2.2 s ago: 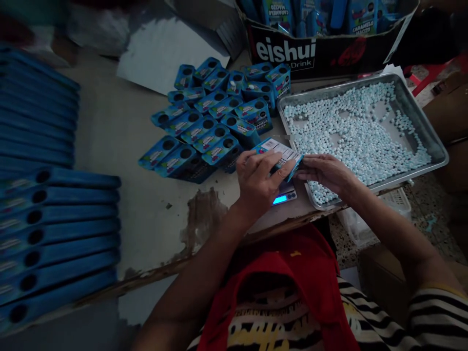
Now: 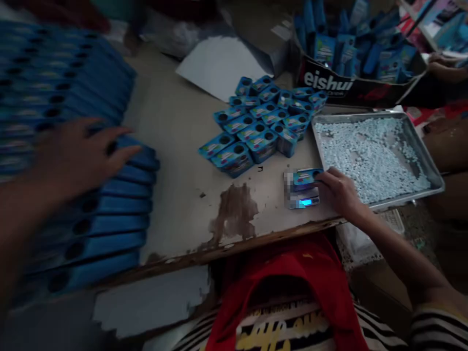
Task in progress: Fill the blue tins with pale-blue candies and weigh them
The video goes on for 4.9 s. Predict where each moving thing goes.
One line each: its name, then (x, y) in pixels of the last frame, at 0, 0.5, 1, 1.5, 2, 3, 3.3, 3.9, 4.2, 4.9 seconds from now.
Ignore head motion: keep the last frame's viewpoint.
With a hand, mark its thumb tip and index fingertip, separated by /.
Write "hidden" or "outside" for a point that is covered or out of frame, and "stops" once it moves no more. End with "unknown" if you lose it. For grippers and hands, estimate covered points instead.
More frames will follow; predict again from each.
blue candy tin: (92, 108) (105, 140) stops
blue candy tin: (307, 179) (304, 179) (304, 179) (304, 179) (304, 178) (348, 161) (341, 162) (303, 180) stops
right hand: (313, 182)/(310, 183) (348, 176)/(349, 165) (351, 172)/(355, 172) (342, 173)/(346, 173) (330, 169)/(332, 169) (348, 160)/(344, 160) (346, 156)/(343, 163) (341, 166)/(336, 173) (333, 163)/(331, 165) (332, 165)/(333, 162)

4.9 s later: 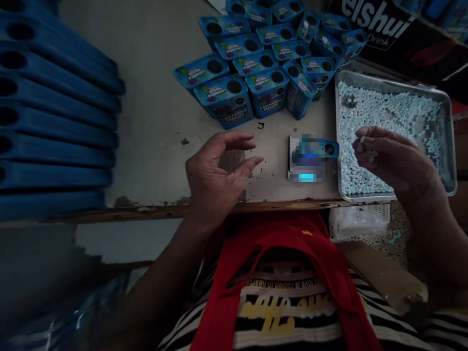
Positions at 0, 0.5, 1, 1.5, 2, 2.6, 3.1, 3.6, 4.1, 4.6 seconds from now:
blue candy tin: (317, 151) (317, 151) (317, 151) (337, 156) (333, 145) (331, 142) (309, 152) (318, 155) (318, 155) (327, 154)
left hand: (267, 155)/(254, 138) (275, 158)/(270, 139) (287, 161)/(279, 134) (329, 159)/(336, 149) (317, 145)/(333, 136) (321, 151)/(334, 146) (315, 163)/(301, 145) (299, 153)/(280, 124) (312, 152)/(318, 128) (312, 159)/(325, 143)
right hand: (358, 139)/(359, 136) (357, 139)/(359, 142) (364, 141)/(365, 141) (357, 147)/(349, 145) (349, 147)/(347, 146) (339, 151)/(342, 146) (358, 153)/(358, 149) (361, 169)/(357, 168) (366, 161)/(363, 159) (363, 150)/(364, 144)

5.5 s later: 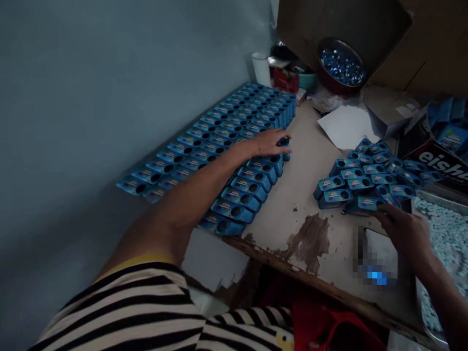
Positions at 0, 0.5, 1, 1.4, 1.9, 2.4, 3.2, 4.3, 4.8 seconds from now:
blue candy tin: (282, 142) (285, 152) stops
blue candy tin: (368, 205) (386, 254) (395, 258) (395, 258) (395, 258) (395, 257) (449, 262) (394, 254) (394, 254)
right hand: (376, 212)/(376, 211) (389, 263)/(385, 264) (421, 292)/(428, 263) (451, 269)/(449, 265) (446, 273)/(447, 277) (428, 266)/(427, 257) (439, 251)/(433, 250) (437, 267)/(440, 269) (442, 260)/(439, 260)

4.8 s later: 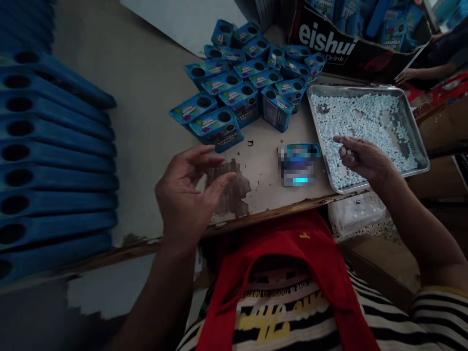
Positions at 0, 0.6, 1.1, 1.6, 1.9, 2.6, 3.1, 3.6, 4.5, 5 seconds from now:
blue candy tin: (301, 154) (301, 154) (301, 154) (301, 154) (301, 154) (297, 157) (258, 176) (254, 163) outside (37, 39)
blue candy tin: (277, 108) (277, 108) (277, 108) (277, 108) (277, 110) (303, 123) (307, 153) stops
left hand: (235, 177)/(213, 149) (276, 168)/(269, 147) (288, 164)/(285, 139) (276, 176)/(270, 140) (278, 170)/(270, 137) (291, 164)/(295, 147) (267, 179)/(257, 159) (265, 169)/(254, 147) outside (77, 73)/(92, 58)
right hand: (336, 139)/(334, 140) (324, 133)/(325, 137) (330, 128)/(328, 132) (276, 95)/(273, 89) (287, 83)/(282, 91) (309, 119)/(311, 122) (325, 135)/(327, 138) (284, 116)/(288, 129) unknown

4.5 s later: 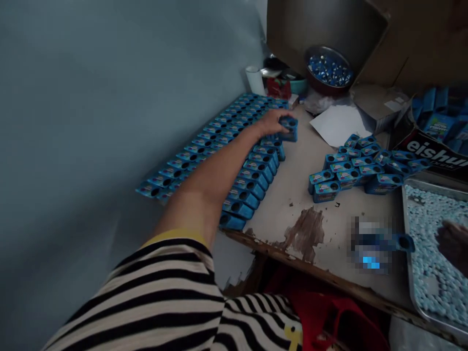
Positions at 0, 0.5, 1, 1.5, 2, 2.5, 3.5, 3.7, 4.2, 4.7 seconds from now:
blue candy tin: (288, 128) (281, 142) (273, 142) stops
blue candy tin: (391, 243) (391, 243) (391, 243) (391, 243) (391, 243) (382, 238) (371, 231) (371, 231) (279, 139) (279, 139)
left hand: (286, 125)/(292, 120) (282, 152)/(289, 147) (301, 220)/(306, 205) (332, 233)/(335, 223) (374, 249)/(370, 216) (371, 242)/(362, 217) (355, 242)/(356, 217) (358, 243)/(360, 218) (363, 245)/(359, 220) (372, 246)/(378, 219)

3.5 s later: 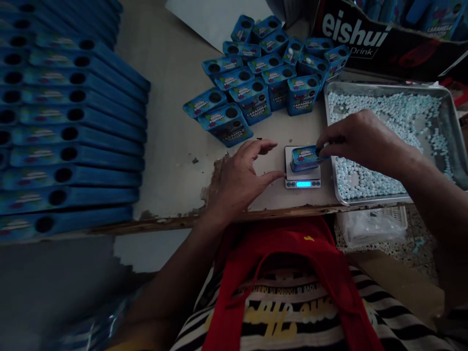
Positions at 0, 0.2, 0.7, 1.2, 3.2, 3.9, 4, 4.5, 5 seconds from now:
blue candy tin: (306, 157) (309, 158) (90, 38) stops
blue candy tin: (302, 94) (302, 94) (302, 94) (302, 94) (302, 94) (302, 94) (302, 94) (319, 147) (339, 135)
left hand: (283, 173)/(277, 146) (286, 172)/(282, 145) (290, 173)/(282, 147) (299, 170)/(298, 138) (211, 175)/(218, 153) (265, 176)/(267, 152) (282, 177)/(273, 150) (314, 141)/(326, 135) (348, 122)/(361, 125)
right hand: (314, 151)/(316, 151) (312, 158)/(312, 148) (330, 139)/(335, 139) (323, 115)/(326, 110) (347, 176)/(350, 144) (364, 151)/(363, 157) (363, 152)/(363, 162) (364, 130)/(355, 142) (358, 127)/(349, 135)

